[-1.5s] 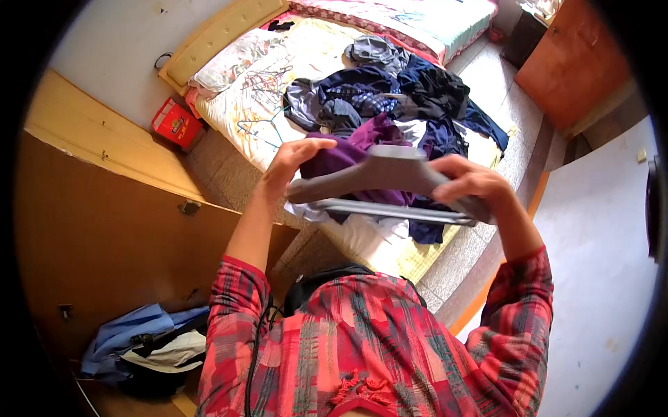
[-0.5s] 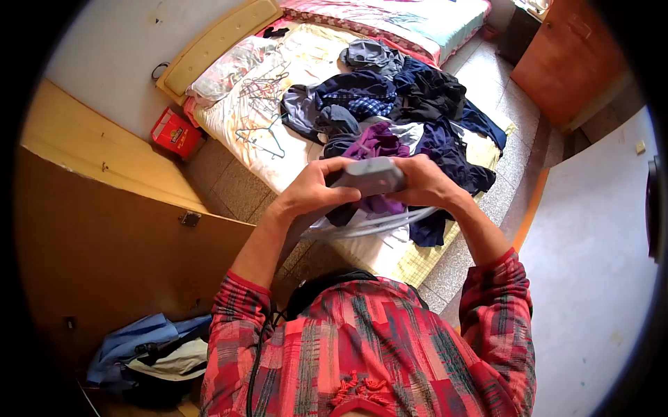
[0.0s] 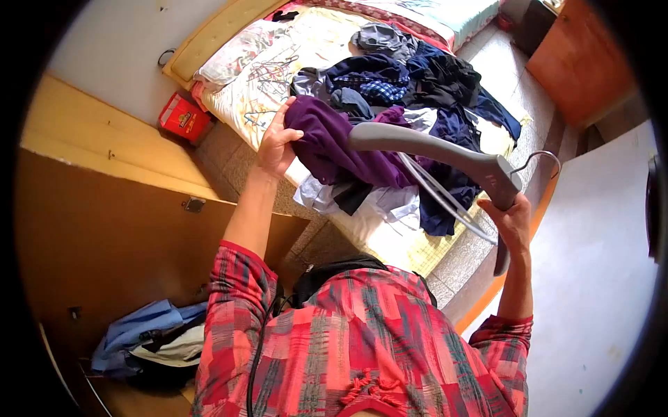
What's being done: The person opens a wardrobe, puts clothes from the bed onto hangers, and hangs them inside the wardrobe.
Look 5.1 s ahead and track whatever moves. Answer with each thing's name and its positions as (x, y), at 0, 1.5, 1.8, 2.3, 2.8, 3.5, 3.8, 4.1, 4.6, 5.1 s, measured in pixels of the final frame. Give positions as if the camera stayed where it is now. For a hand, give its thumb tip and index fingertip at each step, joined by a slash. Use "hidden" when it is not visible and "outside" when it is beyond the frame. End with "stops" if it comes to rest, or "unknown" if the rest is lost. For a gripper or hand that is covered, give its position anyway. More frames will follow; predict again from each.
gray plastic suit hanger: (491, 175) (465, 169) (412, 169) (364, 148) (264, 98) (217, 153) (232, 152) (218, 171) (252, 154) (231, 121)
purple jacket: (339, 148) (307, 156) (322, 141) (301, 219) (300, 205) (290, 224) (313, 195) (332, 192) (359, 158) (313, 137)
left hand: (301, 134)/(302, 99) (283, 115)/(271, 59) (312, 146)/(296, 64) (328, 195)/(348, 114) (247, 170)/(244, 116) (210, 230)/(204, 165) (226, 211)/(221, 164) (215, 229)/(217, 173) (233, 210)/(233, 170) (240, 163)/(217, 136)
right hand: (481, 201)/(491, 193) (470, 192)/(484, 169) (429, 184)/(436, 163) (394, 163)/(400, 136) (388, 162)/(396, 140) (361, 175)/(353, 168) (384, 151)/(379, 139) (430, 102)/(415, 103) (440, 38)/(438, 22) (297, 222)/(304, 204)

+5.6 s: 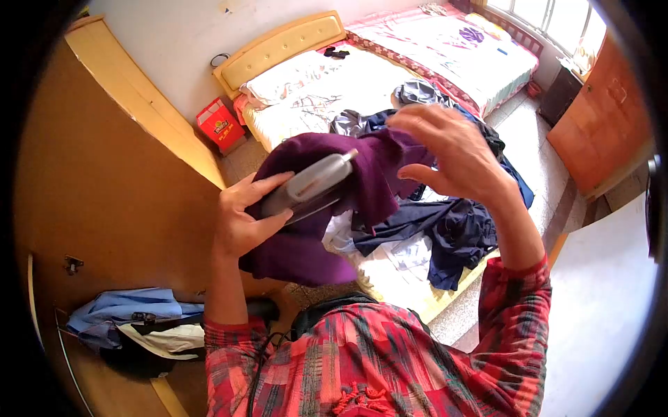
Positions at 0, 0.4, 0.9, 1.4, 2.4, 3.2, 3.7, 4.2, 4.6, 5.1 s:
gray plastic suit hanger: (315, 181) (312, 205) (349, 139) (390, 149) (243, 220) (167, 348) (164, 396) (97, 396) (73, 352) (72, 342)
purple jacket: (339, 198) (330, 229) (323, 189) (353, 188) (289, 253) (237, 343) (249, 387) (180, 382) (140, 346) (143, 340)
left hand: (284, 212)/(285, 174) (278, 224)/(283, 192) (235, 181)/(216, 168) (325, 282)/(336, 254) (228, 294)/(210, 275) (206, 396)/(188, 367) (200, 414)/(189, 404) (123, 394)/(116, 393) (91, 342)/(92, 355) (88, 334)/(89, 344)
right hand: (409, 159)/(405, 107) (385, 186)/(376, 144) (388, 163)/(388, 148) (406, 172)/(405, 150) (269, 220)/(247, 193) (182, 323)/(149, 318) (193, 375)/(172, 368) (201, 311)/(194, 308) (203, 282)/(199, 279) (207, 278)/(203, 274)

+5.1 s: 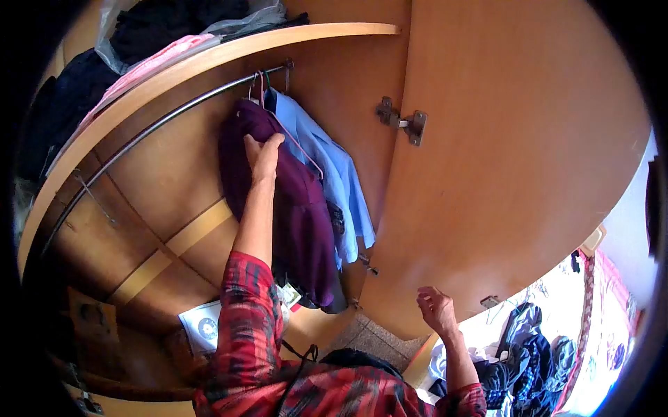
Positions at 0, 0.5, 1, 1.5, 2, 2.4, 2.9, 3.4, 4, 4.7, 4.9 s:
purple jacket: (292, 208) (315, 265) stops
blue wire hanger: hidden hidden (501, 297) (501, 297) (501, 297) (499, 298) (504, 338) (467, 385) outside outside outside
left hand: (282, 134)/(262, 131) (284, 151)/(270, 143) (433, 308)/(437, 306) (450, 350)/(455, 348) (451, 354)/(453, 351) (441, 360)/(443, 357) (472, 351)/(475, 350) (478, 386)/(495, 377) outside (463, 412)/(465, 411) (476, 412)/(477, 412)
right hand: (421, 299)/(421, 292) (427, 316)/(427, 308) (426, 368)/(428, 367) (466, 364)/(463, 365) (488, 325)/(488, 328) (489, 317)/(487, 318) (482, 369)/(479, 368) outside outside outside outside

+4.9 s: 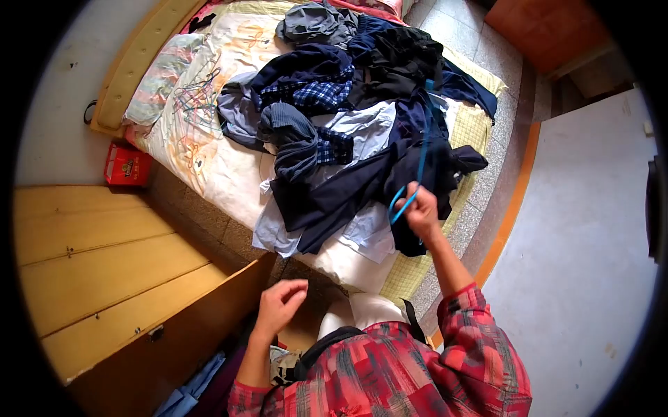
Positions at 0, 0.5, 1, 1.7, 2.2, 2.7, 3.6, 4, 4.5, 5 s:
blue wire hanger: (417, 177) (259, 329) (376, 328) (203, 334) (244, 239) hidden (115, 319) (130, 322) (138, 285) (192, 328)
dark navy trousers: (386, 182) (297, 256) (241, 300) (179, 314) (169, 308) (168, 291) (219, 320) (230, 324) (211, 286) (227, 305)
left hand: (302, 294)/(304, 285) (258, 284)/(259, 252) (164, 354)/(173, 337) (106, 381)/(110, 363) (100, 411)/(95, 394) (88, 388)/(78, 365) (109, 342)/(105, 318) (164, 404)/(149, 407) (203, 326)/(167, 320) (144, 365)/(148, 350)
right hand: (405, 202)/(411, 205) (296, 360)/(287, 363) (349, 337)/(331, 327) (201, 400)/(199, 380) (250, 269)/(238, 261) unknown

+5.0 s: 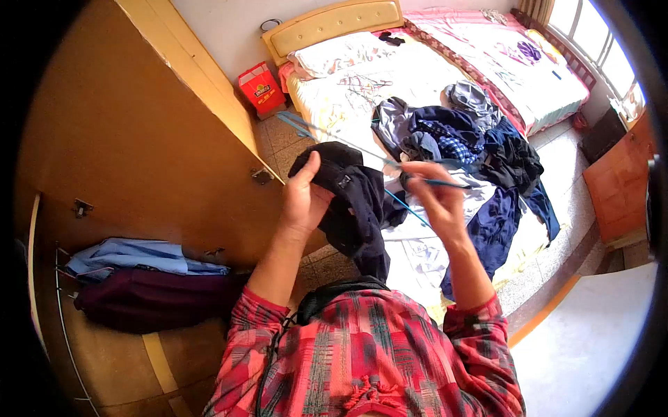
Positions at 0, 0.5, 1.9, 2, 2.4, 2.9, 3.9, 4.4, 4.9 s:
blue wire hanger: (386, 167) (432, 214) (433, 201) (428, 205) (415, 215) (416, 189) (503, 151) (520, 110) (470, 166)
dark navy trousers: (353, 203) (332, 196) (327, 196) (325, 195) (320, 182) (331, 183) (391, 110) (428, 112) (390, 203)
left hand: (311, 152)/(335, 148) (270, 139)/(301, 137) (302, 145)/(301, 133) (279, 136)/(292, 131) (235, 121)/(292, 112) (259, 116)/(317, 112) (399, 206)/(397, 156) (391, 185)/(405, 173) (322, 217)/(341, 192)
right hand: (410, 184)/(405, 166) (498, 225)/(489, 214) (493, 214)/(484, 205) (490, 215)/(481, 207) (466, 218)/(457, 211) (470, 200)/(459, 190) unknown

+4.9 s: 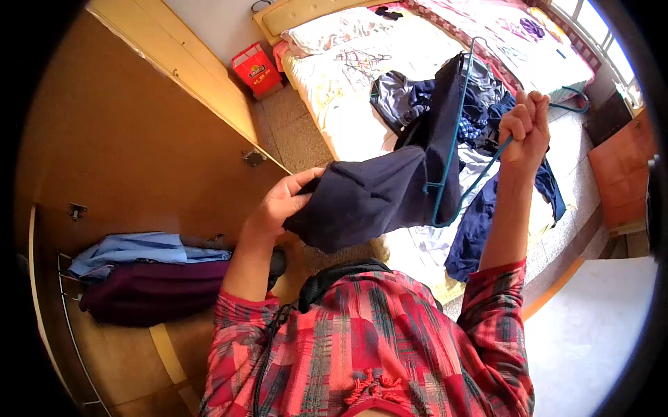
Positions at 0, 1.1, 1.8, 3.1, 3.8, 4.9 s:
blue wire hanger: (475, 141) (438, 167) (187, 180) (141, 391) (94, 317) (88, 296)
dark navy trousers: (386, 182) (395, 196) (316, 220) (230, 351) (168, 322) (156, 303)
left hand: (312, 200)/(333, 171) (342, 215)/(363, 176) (199, 272)/(219, 180) (147, 416)/(138, 396) (84, 304)/(84, 305) (94, 300)/(91, 300)
right hand: (550, 100)/(542, 101) (545, 131)/(534, 138) (187, 10)/(190, 53) (121, 378)/(119, 371) (203, 231)/(204, 232) (235, 218)/(235, 218)

